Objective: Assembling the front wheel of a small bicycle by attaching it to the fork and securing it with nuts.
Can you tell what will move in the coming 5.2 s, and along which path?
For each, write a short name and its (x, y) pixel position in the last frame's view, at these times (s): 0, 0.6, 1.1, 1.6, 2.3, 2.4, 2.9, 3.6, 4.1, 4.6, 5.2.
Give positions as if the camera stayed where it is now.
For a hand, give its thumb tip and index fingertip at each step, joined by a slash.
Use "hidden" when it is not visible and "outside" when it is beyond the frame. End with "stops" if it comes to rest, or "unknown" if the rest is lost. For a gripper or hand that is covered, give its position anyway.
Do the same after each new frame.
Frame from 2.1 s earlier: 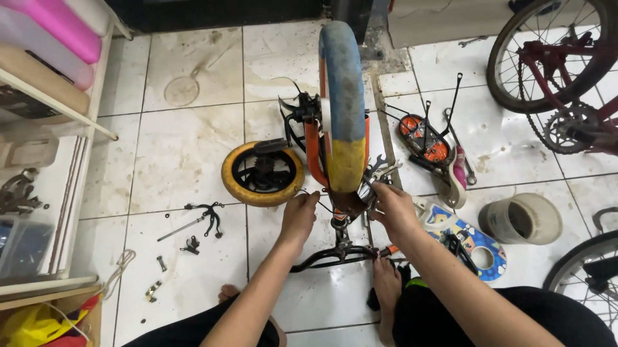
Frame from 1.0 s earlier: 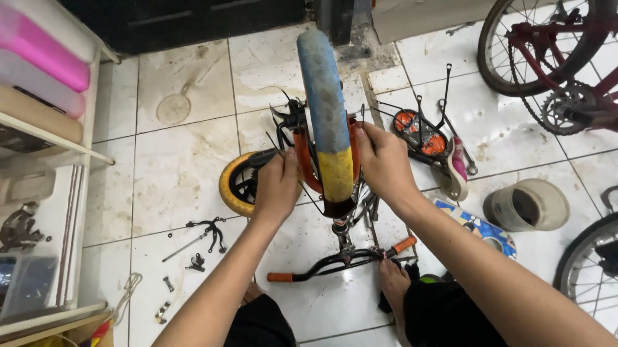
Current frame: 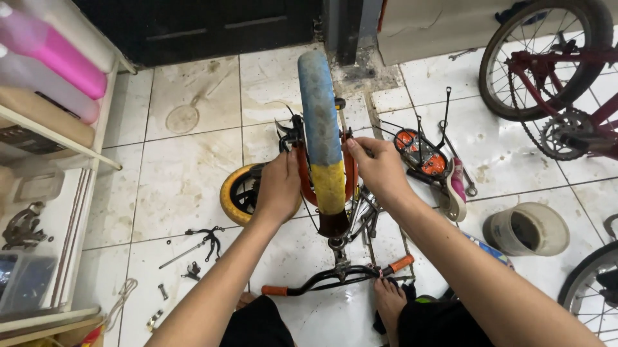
left hand: (290, 151)/(301, 173) (302, 149)/(308, 182) (310, 155)/(310, 177) (307, 158)/(307, 180) (310, 154)/(311, 179) (308, 156)/(308, 179) (283, 167)/(286, 157) (286, 162)/(281, 141) (292, 164)/(288, 141) (292, 163)/(291, 139) (288, 161)/(289, 138)
right hand: (352, 144)/(348, 145) (347, 150)/(342, 150) (348, 151)/(343, 150) (347, 151)/(341, 151) (347, 147)/(341, 151) (346, 147)/(341, 151) (351, 142)/(346, 148) (367, 137)/(354, 136) (362, 134)/(353, 133) stops

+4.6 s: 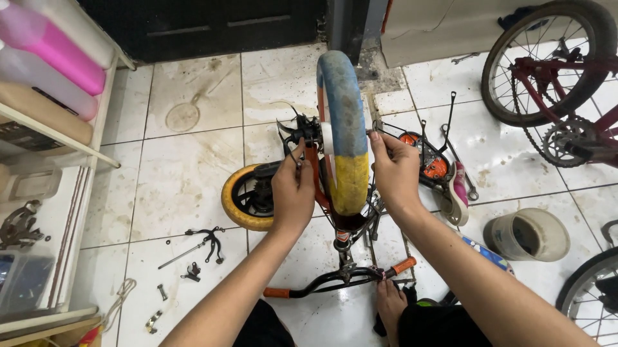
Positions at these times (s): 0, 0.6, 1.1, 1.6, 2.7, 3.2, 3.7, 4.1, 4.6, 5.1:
left hand: (305, 163)/(304, 139) (301, 161)/(302, 139) (300, 162)/(299, 139) (301, 163)/(297, 140) (300, 163)/(298, 139) (301, 161)/(298, 137) (299, 164)/(295, 144) (287, 165)/(303, 179) (288, 165)/(297, 189) (298, 165)/(303, 186)
right hand: (377, 136)/(367, 135) (374, 136)/(365, 133) (371, 135)/(363, 133) (370, 135)/(360, 133) (371, 135)/(362, 132) (372, 134)/(364, 132) (381, 142)/(367, 139) (382, 147)/(369, 152) (374, 148)/(362, 152) (359, 147)/(348, 155)

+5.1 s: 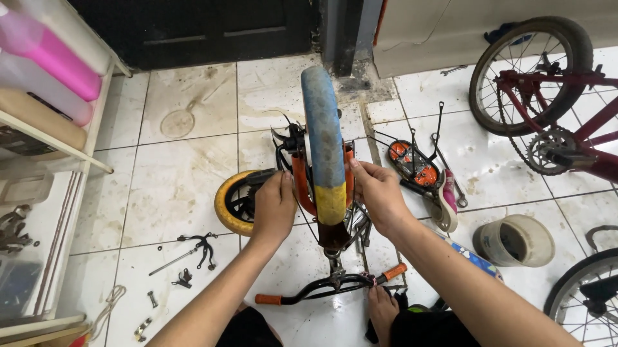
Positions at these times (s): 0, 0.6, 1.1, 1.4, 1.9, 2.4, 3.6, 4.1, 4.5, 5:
left hand: (287, 173)/(293, 194) (288, 168)/(298, 191) (287, 167)/(299, 190) (291, 167)/(301, 191) (294, 169)/(306, 196) (296, 169)/(309, 189) (285, 166)/(306, 185) (278, 172)/(295, 193) (282, 183)/(289, 199) (294, 186)/(298, 201)
right hand: (347, 157)/(337, 164) (340, 161)/(333, 166) (341, 164)/(334, 168) (340, 166)/(333, 169) (339, 167)/(334, 168) (340, 166)/(334, 167) (345, 165)/(341, 165) (363, 169)/(354, 173) (374, 184)/(356, 179) (387, 181)/(369, 178)

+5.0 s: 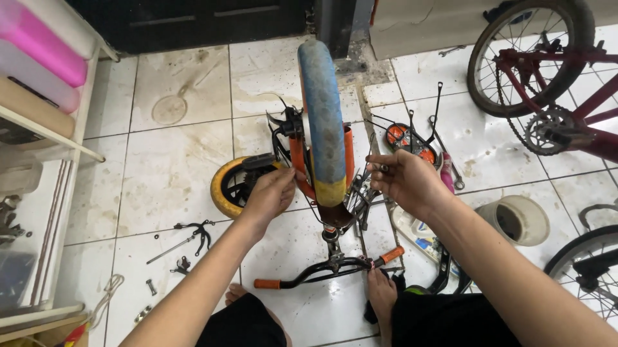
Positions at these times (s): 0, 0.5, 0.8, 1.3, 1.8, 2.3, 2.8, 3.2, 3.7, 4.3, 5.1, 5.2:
small silver axle nut: (383, 168) (370, 172) (364, 174) (364, 173) (364, 153) (353, 125) stops
left hand: (294, 167)/(299, 182) (300, 176)/(294, 180) (306, 180)/(302, 186) (297, 177)/(303, 187) (302, 172)/(307, 183) (300, 172)/(305, 184) (303, 172)/(304, 185) (302, 172)/(304, 186) (304, 172)/(304, 188) (304, 172)/(304, 187) (292, 179)/(298, 197) (294, 182)/(300, 198)
right hand: (389, 161)/(371, 159) (383, 171)/(364, 161) (377, 174)/(357, 163) (378, 173)/(358, 164) (372, 155)/(362, 145) (366, 129)/(361, 123) (363, 125)/(361, 115) (358, 126)/(358, 117) (356, 125)/(357, 119) (358, 132)/(356, 121) stops

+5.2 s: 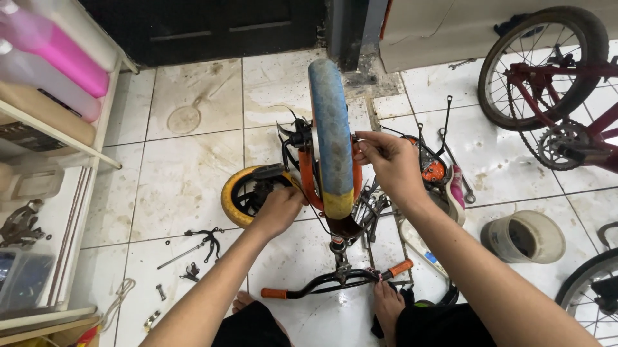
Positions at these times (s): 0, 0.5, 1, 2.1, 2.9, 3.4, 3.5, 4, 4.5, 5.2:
left hand: (299, 194)/(305, 210) (302, 198)/(305, 203) (304, 200)/(304, 203) (307, 202)/(301, 207) (309, 206)/(304, 209) (308, 207)/(304, 209) (308, 208)/(305, 210) (310, 207)/(306, 210) (311, 205)/(306, 210) (304, 207)/(305, 211)
right hand: (362, 147)/(356, 133) (370, 132)/(357, 127) (354, 139)/(353, 136) (371, 131)/(365, 131) (365, 131)/(358, 133) (360, 130)/(351, 136) (359, 130)/(348, 135) (364, 130)/(352, 133) (364, 132)/(352, 133) (356, 139)/(353, 134)

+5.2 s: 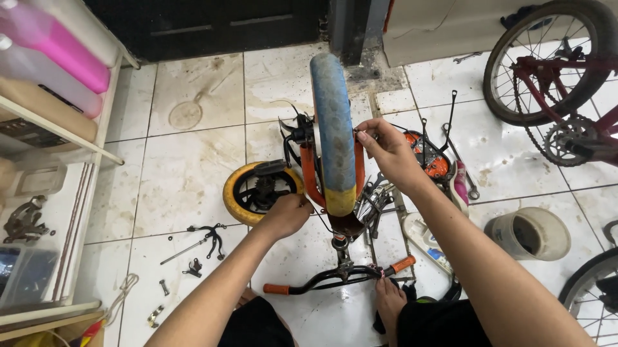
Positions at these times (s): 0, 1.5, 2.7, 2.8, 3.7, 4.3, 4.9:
small silver axle nut: hidden hidden (282, 158) (276, 158) (274, 158) (289, 154) (294, 146)
left hand: (307, 204)/(308, 208) (304, 201)/(305, 205) (288, 164)/(287, 154) (286, 162)/(281, 152) (275, 157)/(286, 169) (287, 159)/(294, 163) (287, 143)/(301, 148)
right hand: (360, 135)/(358, 131) (365, 141)/(357, 133) (317, 177)/(307, 170) (306, 171)/(298, 162) (291, 173)/(295, 173) (302, 163)/(303, 149) (381, 120)/(370, 130)

